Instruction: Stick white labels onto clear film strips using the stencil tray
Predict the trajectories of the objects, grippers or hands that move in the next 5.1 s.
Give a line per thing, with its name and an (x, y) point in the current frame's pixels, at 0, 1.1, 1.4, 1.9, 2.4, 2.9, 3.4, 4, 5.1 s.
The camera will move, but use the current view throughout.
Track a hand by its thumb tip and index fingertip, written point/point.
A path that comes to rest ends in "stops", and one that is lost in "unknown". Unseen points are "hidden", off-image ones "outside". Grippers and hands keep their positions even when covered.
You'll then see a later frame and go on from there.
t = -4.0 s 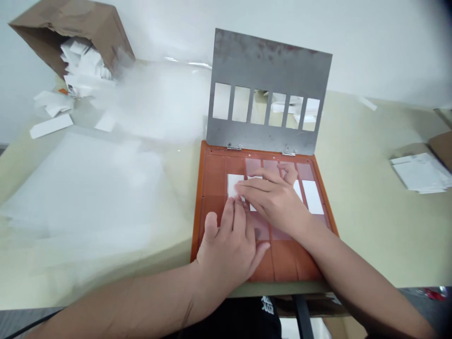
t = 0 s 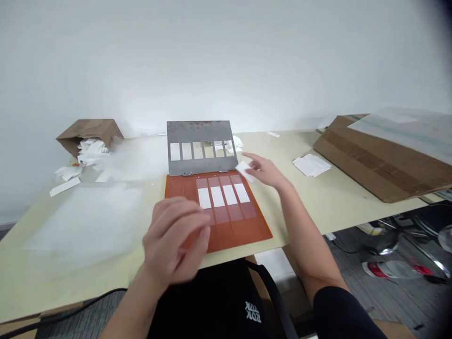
clear film strip with white label: (245, 170) (279, 170) stops
right hand: (247, 171)/(242, 156) (213, 197)/(216, 191) (208, 211)/(212, 192) (209, 211)/(213, 193) (209, 210)/(213, 194) (209, 210)/(213, 193) (209, 210)/(213, 193) (210, 220)/(210, 193) (206, 202)/(209, 197)

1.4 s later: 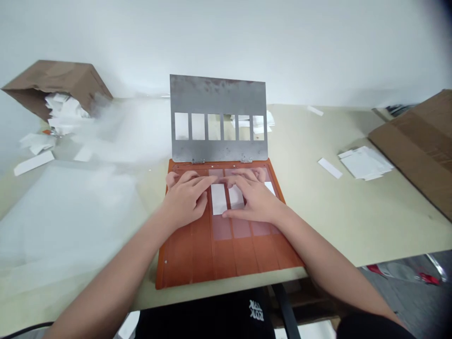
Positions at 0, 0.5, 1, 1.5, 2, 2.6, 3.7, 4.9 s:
left hand: (200, 191)/(215, 182) (197, 192)/(215, 182) (198, 193)/(214, 182) (204, 193)/(213, 187) (214, 198)/(213, 190) (218, 203)/(213, 191) (223, 217)/(213, 196) (221, 207)/(214, 194)
right hand: (222, 217)/(230, 192) (223, 218)/(231, 193) (223, 216)/(231, 194) (223, 216)/(230, 193) (223, 216)/(230, 193) (225, 232)/(226, 193) (222, 208)/(225, 198) (223, 199)/(220, 190)

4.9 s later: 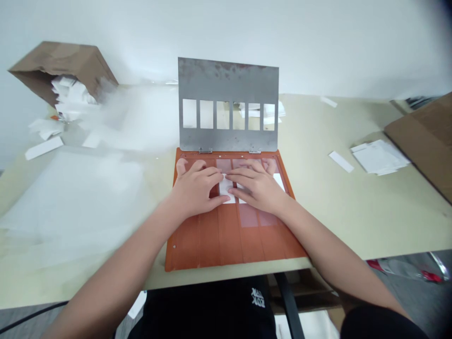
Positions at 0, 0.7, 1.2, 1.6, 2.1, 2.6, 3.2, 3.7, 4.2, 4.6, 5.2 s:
left hand: (228, 196)/(221, 183) (227, 196)/(222, 181) (236, 213)/(230, 199) (244, 225)/(234, 200) (247, 224)/(235, 202) (247, 223)/(235, 203) (250, 226)/(235, 203) (249, 224)/(235, 203) (249, 226)/(234, 206) (247, 224)/(234, 205) (244, 223)/(234, 202)
right hand: (230, 188)/(227, 180) (228, 186)/(228, 181) (229, 185)/(229, 181) (229, 185)/(229, 181) (229, 182)/(227, 163) (234, 174)/(228, 165) (235, 184)/(229, 191) stops

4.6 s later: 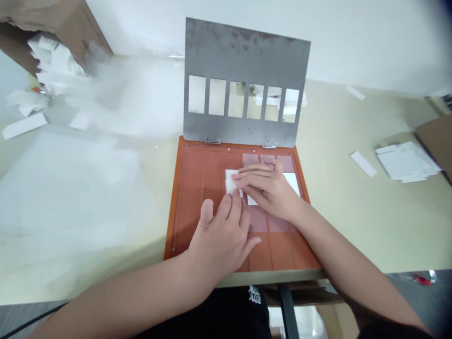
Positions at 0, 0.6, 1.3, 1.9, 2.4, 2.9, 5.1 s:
clear film strip with white label: (364, 164) (364, 164) (364, 164) (364, 164) (364, 164) (364, 164) (351, 157)
clear film strip with white label: (233, 183) (233, 182) (232, 183) (232, 182) (233, 184) (233, 183) (346, 154)
left hand: (257, 230)/(241, 207) (254, 230)/(242, 203) (253, 230)/(242, 204) (255, 231)/(242, 212) (255, 235)/(241, 208) (235, 214)/(236, 210) unknown
right hand: (244, 184)/(237, 187) (243, 184)/(239, 188) (244, 186)/(236, 191) (247, 188)/(239, 195) (254, 190)/(235, 188) (245, 182)/(238, 174) (344, 157)/(347, 153)

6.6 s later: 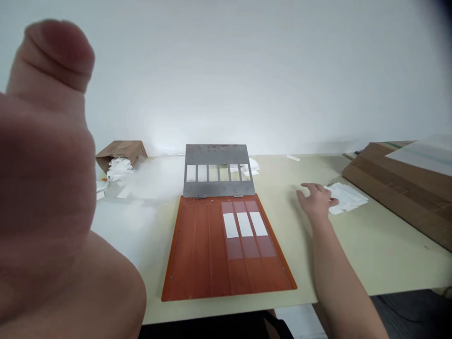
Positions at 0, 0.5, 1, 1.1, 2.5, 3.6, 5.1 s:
right hand: (301, 191)/(303, 186) (238, 230)/(234, 209) (235, 239)/(233, 215) (236, 238)/(234, 216) (235, 238)/(234, 215) (237, 235)/(234, 215) (240, 234)/(235, 214)

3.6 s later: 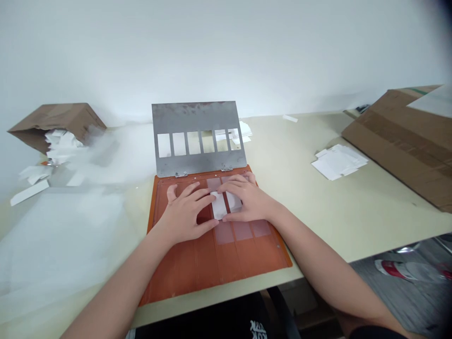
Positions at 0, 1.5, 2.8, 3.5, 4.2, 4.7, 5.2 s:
left hand: (216, 220)/(214, 200) (214, 214)/(216, 200) (217, 217)/(215, 202) (217, 215)/(215, 202) (216, 223)/(218, 207) (234, 244)/(228, 219) (235, 242)/(228, 222)
right hand: (224, 219)/(220, 196) (227, 217)/(221, 195) (220, 205)/(221, 201) (220, 208)/(220, 197) (220, 208)/(222, 200) (220, 207)/(222, 199) (221, 201)/(215, 185)

